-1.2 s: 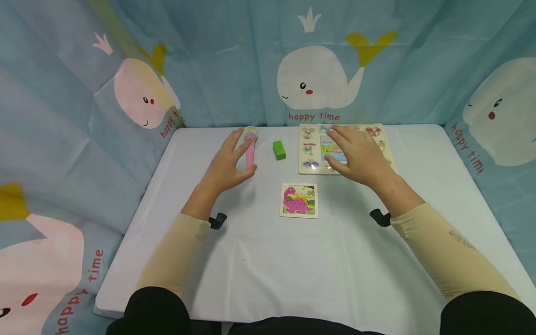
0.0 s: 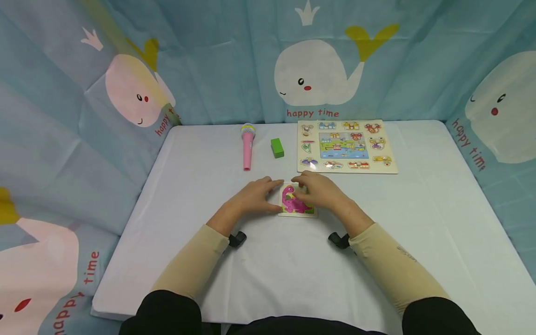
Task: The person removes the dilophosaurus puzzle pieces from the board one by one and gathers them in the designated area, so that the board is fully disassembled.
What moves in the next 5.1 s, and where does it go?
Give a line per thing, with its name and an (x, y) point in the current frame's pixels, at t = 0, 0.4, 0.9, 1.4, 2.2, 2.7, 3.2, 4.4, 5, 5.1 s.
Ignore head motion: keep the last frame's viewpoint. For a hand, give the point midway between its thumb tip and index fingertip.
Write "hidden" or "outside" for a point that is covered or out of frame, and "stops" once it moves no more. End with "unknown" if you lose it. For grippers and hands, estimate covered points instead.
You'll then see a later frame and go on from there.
pink dinosaur head puzzle piece: (288, 190) (288, 190) (288, 188) (289, 189) (290, 188) (290, 187) (297, 179) (327, 183) (325, 188) (325, 188)
right hand: (289, 189) (285, 192) (287, 190) (286, 189) (285, 188) (286, 188) (295, 180) (326, 183) (324, 187) (324, 187)

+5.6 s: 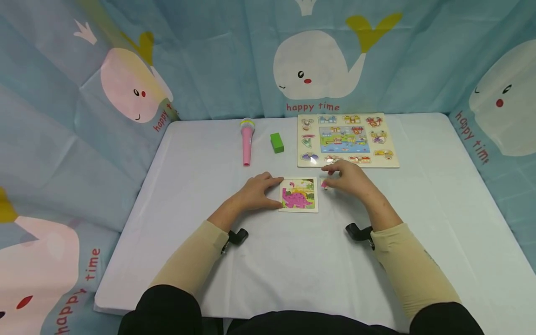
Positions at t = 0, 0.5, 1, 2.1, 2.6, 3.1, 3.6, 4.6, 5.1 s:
cream puzzle piece with pink tab: (298, 184) (298, 184) (298, 184) (298, 184) (298, 184) (301, 180) (310, 171) (342, 174) (344, 182)
right hand: (319, 176) (303, 177) (294, 184) (294, 184) (295, 184) (298, 178) (309, 171) (342, 175) (344, 182)

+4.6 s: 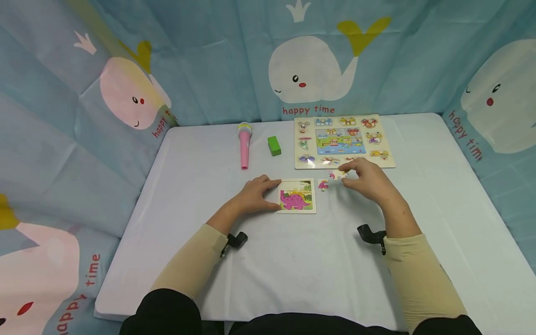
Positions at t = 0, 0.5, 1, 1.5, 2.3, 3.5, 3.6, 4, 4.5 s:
right hand: (337, 175) (340, 182) (339, 183) (330, 180) (306, 186) (303, 186) (303, 186) (303, 187) (306, 181)

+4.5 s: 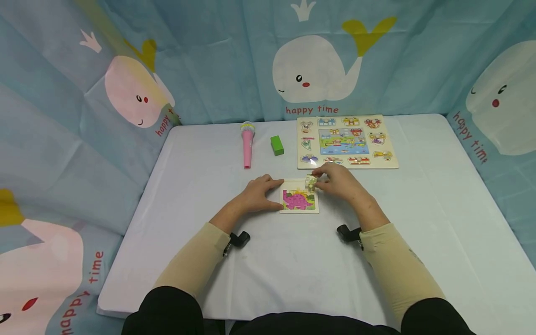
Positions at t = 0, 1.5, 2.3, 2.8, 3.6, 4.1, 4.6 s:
green foliage corner puzzle piece: (311, 182) (358, 177) (364, 185) (362, 185) hidden hidden (362, 184)
right hand: (309, 180) (357, 175) (363, 183) (361, 180) (336, 170) (306, 177) (287, 190)

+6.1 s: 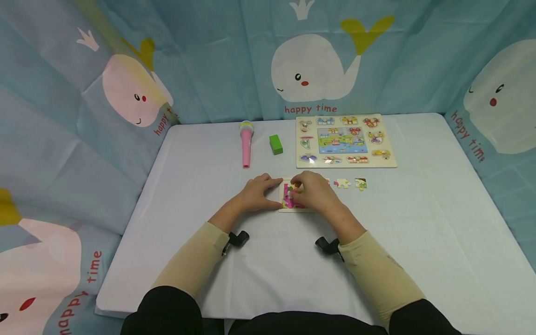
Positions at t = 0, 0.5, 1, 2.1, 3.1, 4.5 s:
pink and green dinosaur neck puzzle piece: (291, 190) (302, 182) (323, 180) (326, 197) hidden hidden
right hand: (288, 190) (299, 184) (322, 182) (324, 199) (300, 192) (299, 186)

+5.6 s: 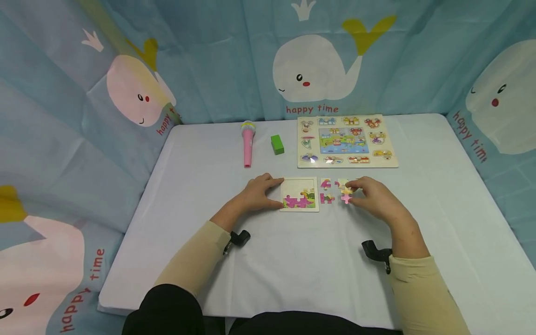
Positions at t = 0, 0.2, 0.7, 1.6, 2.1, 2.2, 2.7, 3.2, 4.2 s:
green and yellow edge puzzle piece: (309, 194) (309, 194) (309, 194) (309, 194) (308, 193) (308, 193) (307, 193) (311, 189) (354, 189)
right hand: (344, 194) (343, 197) (343, 196) (311, 192) (305, 196) (305, 196) (306, 195) (310, 189) (357, 189)

